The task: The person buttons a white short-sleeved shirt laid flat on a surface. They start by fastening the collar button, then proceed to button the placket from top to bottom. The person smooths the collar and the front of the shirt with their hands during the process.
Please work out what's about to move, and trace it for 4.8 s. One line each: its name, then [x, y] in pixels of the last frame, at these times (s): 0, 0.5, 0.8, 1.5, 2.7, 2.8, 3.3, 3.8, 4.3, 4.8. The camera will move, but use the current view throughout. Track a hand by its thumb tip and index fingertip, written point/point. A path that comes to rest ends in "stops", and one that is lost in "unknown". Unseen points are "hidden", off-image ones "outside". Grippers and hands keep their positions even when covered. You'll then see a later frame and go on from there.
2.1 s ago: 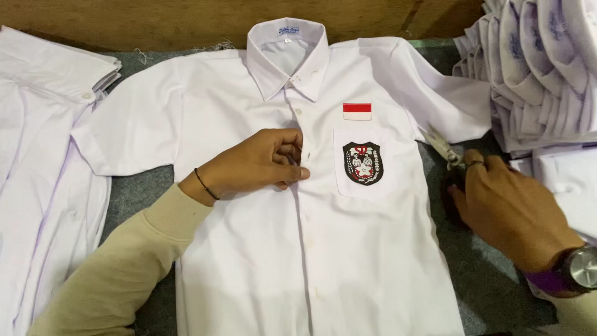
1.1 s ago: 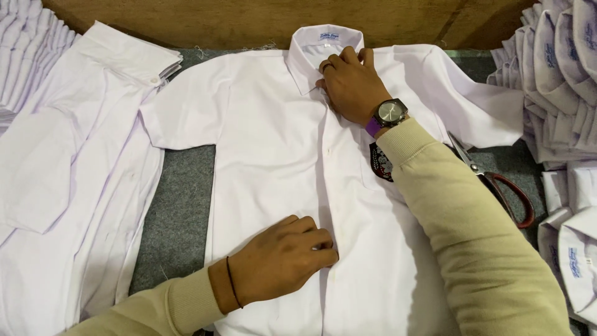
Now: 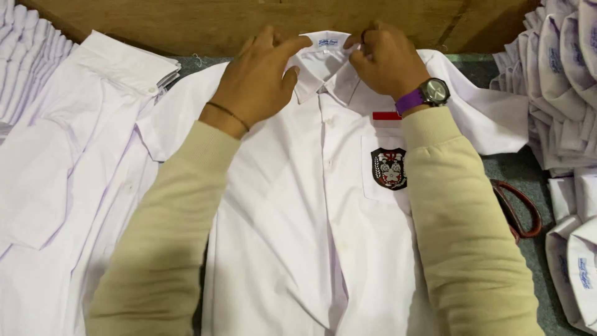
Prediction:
white short-sleeved shirt with badge: [326, 185] [330, 177] [331, 179] [330, 176] [332, 177] [331, 177] [336, 174] [335, 169] stops
left hand: [290, 70]/[309, 40] [281, 63]/[284, 19] [268, 56]/[269, 53] [286, 71]/[287, 64] [328, 168]/[314, 158] [332, 169]/[317, 160] [332, 164]/[333, 151] [334, 163]/[329, 152] [329, 155]/[328, 152] [329, 156]/[330, 148]
right hand: [359, 52]/[346, 49] [385, 44]/[381, 18] [412, 56]/[418, 50] [392, 50]/[397, 41] [338, 83]/[335, 75] [336, 102]/[346, 101] [341, 155]/[351, 164] [333, 147]/[346, 164] [347, 154]/[347, 161] [342, 153]/[345, 159]

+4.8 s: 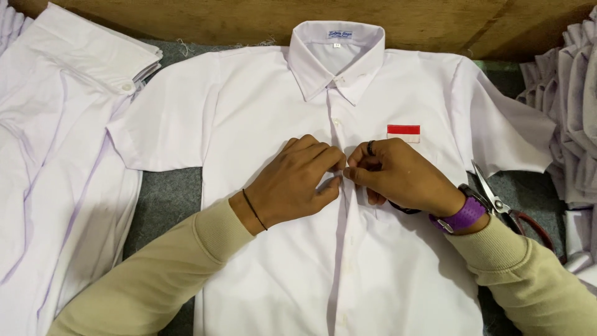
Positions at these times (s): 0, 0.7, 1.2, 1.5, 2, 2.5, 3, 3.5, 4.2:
left hand: [338, 180]/[339, 171] [340, 177]/[339, 172] [339, 175]/[338, 172] [339, 174]/[341, 166] [341, 173]/[339, 169] [333, 175]/[331, 176] [332, 173]/[331, 175] [325, 180]/[333, 159] [333, 253]/[385, 233]
right hand: [351, 174]/[353, 179] [350, 175]/[350, 184] [350, 171]/[350, 181] [351, 177]/[347, 178] [348, 180]/[347, 178] [349, 185]/[348, 177] [343, 180]/[348, 176] [350, 173]/[345, 172] [324, 93]/[337, 74]

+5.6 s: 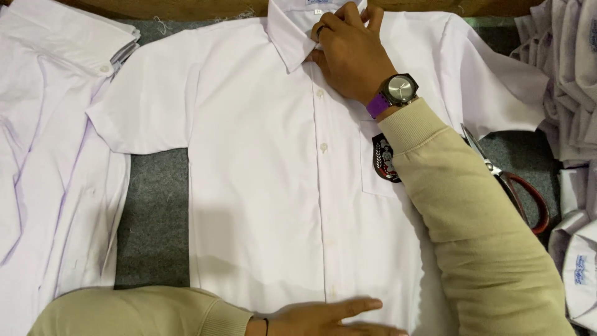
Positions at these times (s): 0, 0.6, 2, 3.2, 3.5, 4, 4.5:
left hand: [357, 305]/outside outside [312, 49]/[302, 52] [306, 18]/outside [286, 19]/[287, 14] [279, 8]/outside [306, 67]/[311, 39]
right hand: [310, 54]/[320, 44] [308, 53]/[316, 40] [324, 57]/[335, 47] [331, 15]/outside [339, 13]/[341, 14] outside [330, 57]/[331, 43]

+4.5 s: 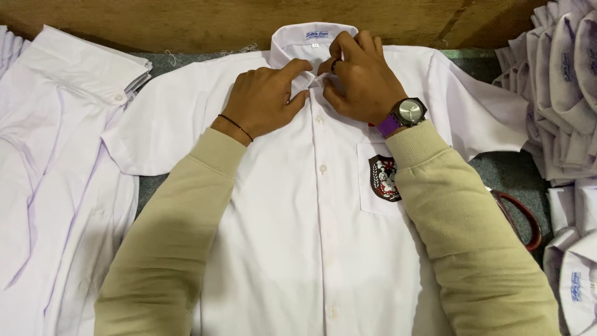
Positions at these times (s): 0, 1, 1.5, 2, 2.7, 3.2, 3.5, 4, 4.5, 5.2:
left hand: [303, 94]/[308, 69] [294, 98]/[306, 58] [317, 120]/[308, 94] [315, 127]/[324, 121] [318, 131]/[325, 122] [324, 153]/[337, 163] [375, 235]/[359, 167] outside/[403, 335] [317, 142]/[313, 99] outside
right hand: [325, 85]/[326, 73] [320, 82]/[316, 64] [309, 89]/[320, 68] [316, 86]/[320, 71] [315, 86]/[319, 68] [310, 90]/[318, 67] [306, 88]/[319, 68] [317, 85]/[333, 83] [327, 144]/[326, 109] [334, 144]/[328, 134]

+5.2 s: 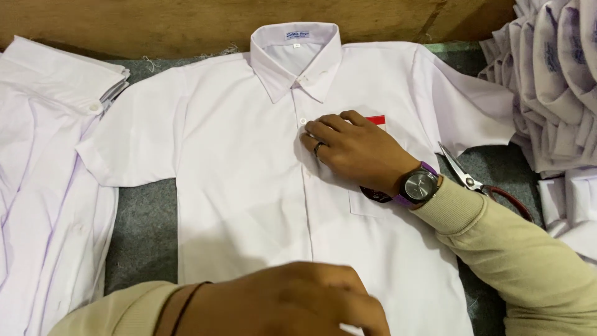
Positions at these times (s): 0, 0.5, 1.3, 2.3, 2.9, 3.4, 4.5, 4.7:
left hand: outside outside [295, 141]/[277, 158] [281, 132]/[281, 99] [270, 101]/[269, 79] [273, 106]/[279, 82] [263, 111]/[274, 79] [266, 106]/[271, 81]
right hand: [317, 147]/[311, 136] [316, 148]/[309, 139] [319, 149]/[314, 142] [310, 147]/[309, 113] [312, 149]/[311, 115] [313, 148]/[311, 114] [360, 33]/[362, 20] [326, 55]/[329, 45]

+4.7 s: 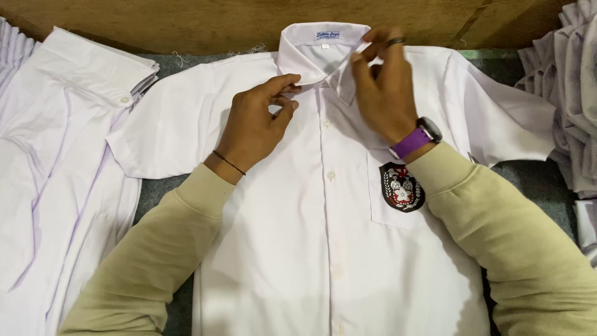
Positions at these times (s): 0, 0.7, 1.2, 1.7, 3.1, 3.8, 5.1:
left hand: [293, 105]/[299, 80] [311, 86]/[321, 57] [316, 86]/[313, 81] [295, 55]/[294, 34] [290, 66]/[304, 48] [295, 79]/[296, 77] [257, 60]/[255, 23]
right hand: [358, 56]/[363, 45] [333, 83]/[329, 62] [333, 87]/[330, 77] [330, 92]/[340, 91] [327, 86]/[327, 62] [323, 88]/[328, 88] [351, 77]/[342, 58]

